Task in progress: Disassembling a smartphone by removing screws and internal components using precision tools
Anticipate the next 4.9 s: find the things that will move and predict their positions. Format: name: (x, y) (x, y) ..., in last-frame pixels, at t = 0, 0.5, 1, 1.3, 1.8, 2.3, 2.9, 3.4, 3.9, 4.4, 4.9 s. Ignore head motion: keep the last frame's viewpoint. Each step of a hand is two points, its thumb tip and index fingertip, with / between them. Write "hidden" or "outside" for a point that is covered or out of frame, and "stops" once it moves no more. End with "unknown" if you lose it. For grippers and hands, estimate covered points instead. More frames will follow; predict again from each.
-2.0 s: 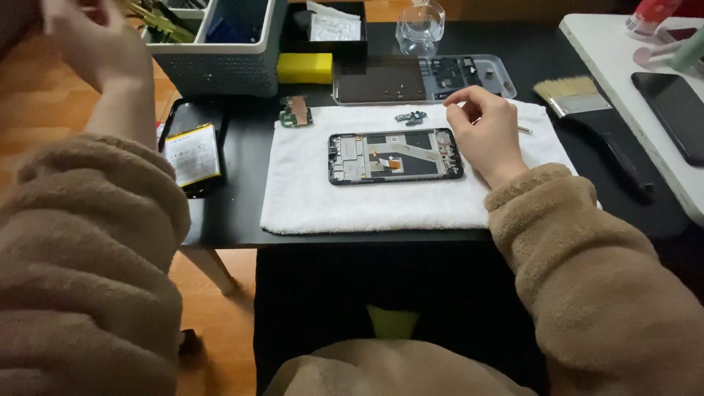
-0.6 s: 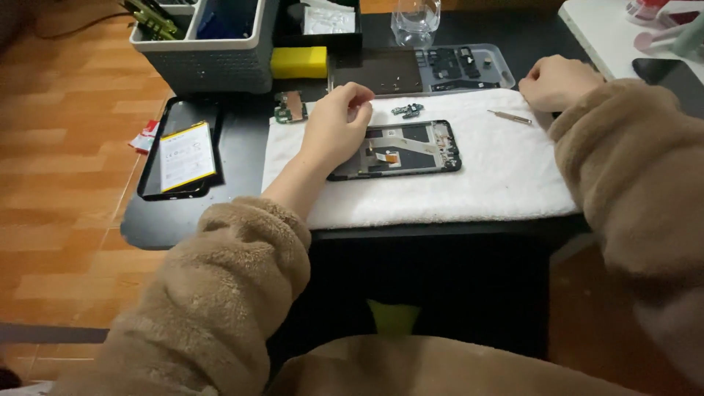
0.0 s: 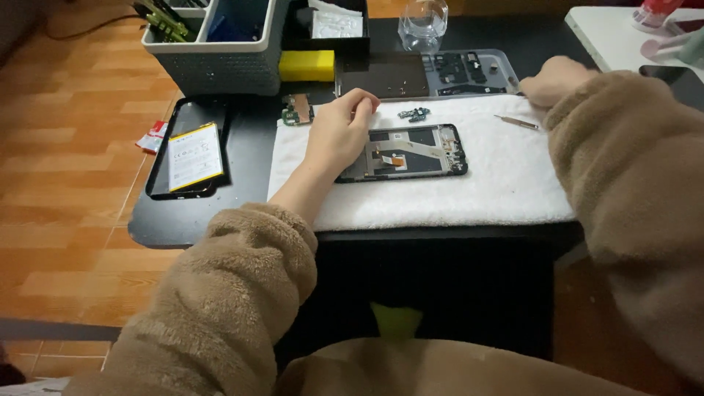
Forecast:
thin black antenna cable: hidden hidden (395, 104) (410, 100) (416, 99) (418, 97) (422, 99) (427, 98) stops
left hand: (366, 100)/(379, 108) (355, 88)/(373, 94) (375, 83)/(387, 98) (387, 101)/(389, 110) (381, 99)/(386, 104) (376, 98)/(378, 103) (379, 100)/(380, 107) (378, 100)/(381, 104) (378, 101)/(379, 103) (385, 107)/(374, 111) (368, 98)/(377, 102)
right hand: (526, 86)/(540, 94) (575, 37)/(566, 42) (438, 91)/(434, 94) (449, 88)/(443, 93) (457, 96)/(454, 100) (462, 97)/(465, 99) (475, 94)/(483, 93) (482, 84)/(480, 84) (472, 94)/(485, 80) (476, 94)/(478, 70) (477, 98)/(493, 64)

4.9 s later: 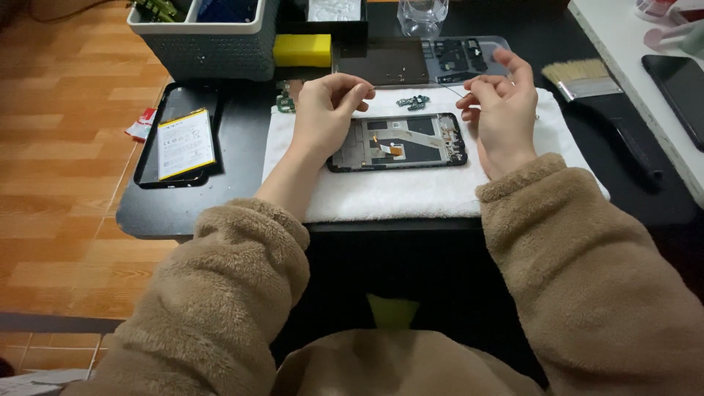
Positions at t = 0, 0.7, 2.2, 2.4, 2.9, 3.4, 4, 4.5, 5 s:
right hand: (476, 87)/(493, 52) (473, 86)/(483, 54) (490, 71)/(483, 70) (504, 66)/(496, 66) (509, 63)/(505, 70) (510, 65)/(497, 66) (503, 60)/(498, 67) (500, 62)/(496, 68) (497, 63)/(495, 69)

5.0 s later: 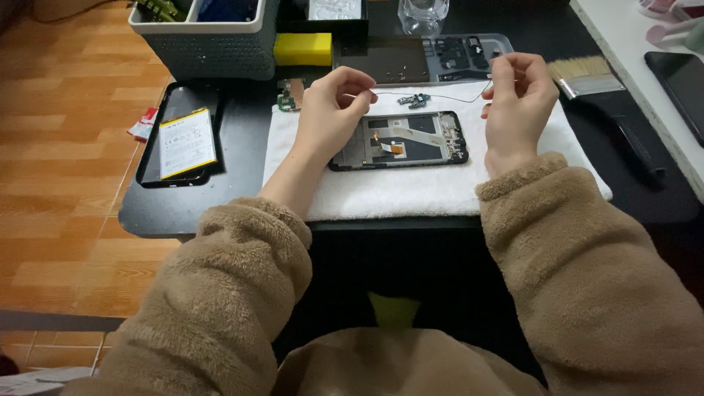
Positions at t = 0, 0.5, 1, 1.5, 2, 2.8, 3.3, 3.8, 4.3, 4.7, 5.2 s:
thin black antenna cable: (435, 93) (435, 95) (438, 79) (450, 100) (420, 120) (479, 88) (495, 96) (519, 81) hidden hidden hidden
left hand: (366, 93)/(375, 87) (365, 92)/(375, 87) (365, 90)/(376, 88) (377, 80)/(383, 82) (375, 115)/(374, 99) (389, 89)/(398, 74) (361, 91)/(374, 86) (351, 102)/(365, 98) (351, 104)/(363, 97) (350, 107)/(364, 101) (342, 109)/(365, 104)
right hand: (498, 60)/(497, 66) (497, 59)/(495, 66) (508, 2)/outside (426, 97)/(428, 100) (372, 113)/(377, 110) (497, 74)/(488, 74) (530, 87)/(519, 87) (543, 67)/(525, 79) (542, 60)/(525, 55) (542, 73)/(526, 67) (438, 106)/(432, 95)

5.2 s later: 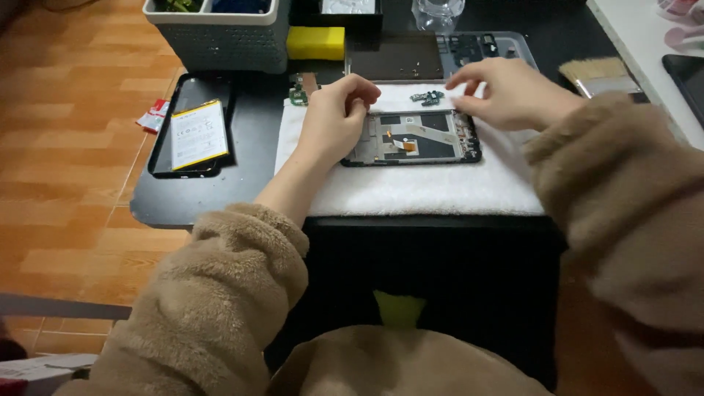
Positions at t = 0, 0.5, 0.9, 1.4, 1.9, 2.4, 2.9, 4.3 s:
small charging circuit board: (428, 98) (441, 90) (469, 98) (477, 97) (466, 81) (435, 80) (428, 83) (417, 46)
opened smartphone frame: (410, 137) (410, 137) (410, 137) (416, 138) (426, 126) stops
left hand: (357, 103)/(380, 98) (355, 98)/(377, 95) (363, 100)/(381, 96) (424, 167)/(437, 88) (458, 71)/(456, 57) (439, 58)/(444, 70) (439, 64)/(442, 76) (418, 26)/(412, 43)
right hand: (455, 103)/(448, 92) (447, 98)/(452, 95) (473, 110)/(481, 117) (483, 106)/(477, 101) (470, 88)/(468, 85) (447, 84)/(439, 77) (439, 80)/(442, 78) (451, 68)/(437, 47)

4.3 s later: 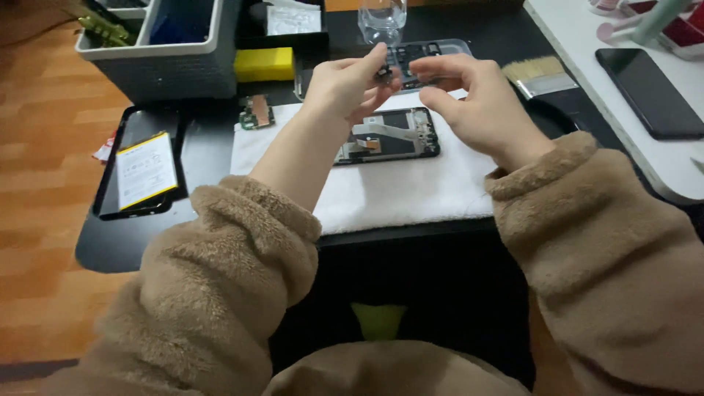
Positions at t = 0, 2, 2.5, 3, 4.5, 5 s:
small charging circuit board: (385, 73) (343, 101) (335, 110) (337, 117) stops
pink and white toothbrush: hidden hidden (405, 136) (410, 139) (412, 132) (419, 124)
left hand: (386, 51)/(383, 65) (340, 90)/(347, 86) (320, 93)/(348, 98) (331, 103)/(349, 106) (304, 90)/(348, 107) (303, 92)/(344, 108)
right hand: (421, 92)/(407, 71) outside (463, 140)/(502, 158) (444, 146)/(438, 140) (445, 146)/(449, 133) (451, 142)/(458, 129)

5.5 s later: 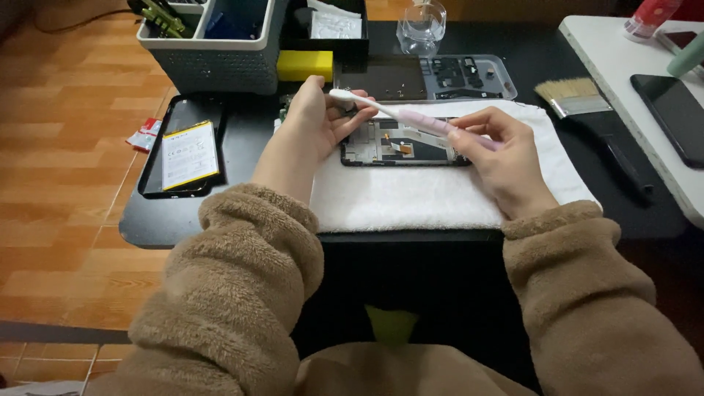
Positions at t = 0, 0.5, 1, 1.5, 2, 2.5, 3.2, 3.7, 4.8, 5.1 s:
pink and white toothbrush: (414, 118) (416, 115) (419, 110) (425, 99) (432, 87) (466, 87) (455, 96) (444, 112) (460, 101) (443, 113)
left hand: (319, 78)/(357, 95) (329, 84)/(353, 96) (339, 86)/(358, 93) (330, 86)/(358, 96) (340, 79)/(360, 94) (356, 105)/(357, 91) (363, 109)/(364, 93) (365, 113)/(371, 98) (362, 109)/(366, 95) (365, 114)/(370, 103)
right hand: (447, 130)/(451, 117) (444, 134)/(449, 119) (456, 130)/(455, 121) (464, 127)/(460, 115) (465, 123)/(471, 112) (520, 99)/(518, 106) (515, 101)/(507, 115) (497, 111)/(505, 115) (514, 105)/(527, 117) (494, 112)/(510, 119)

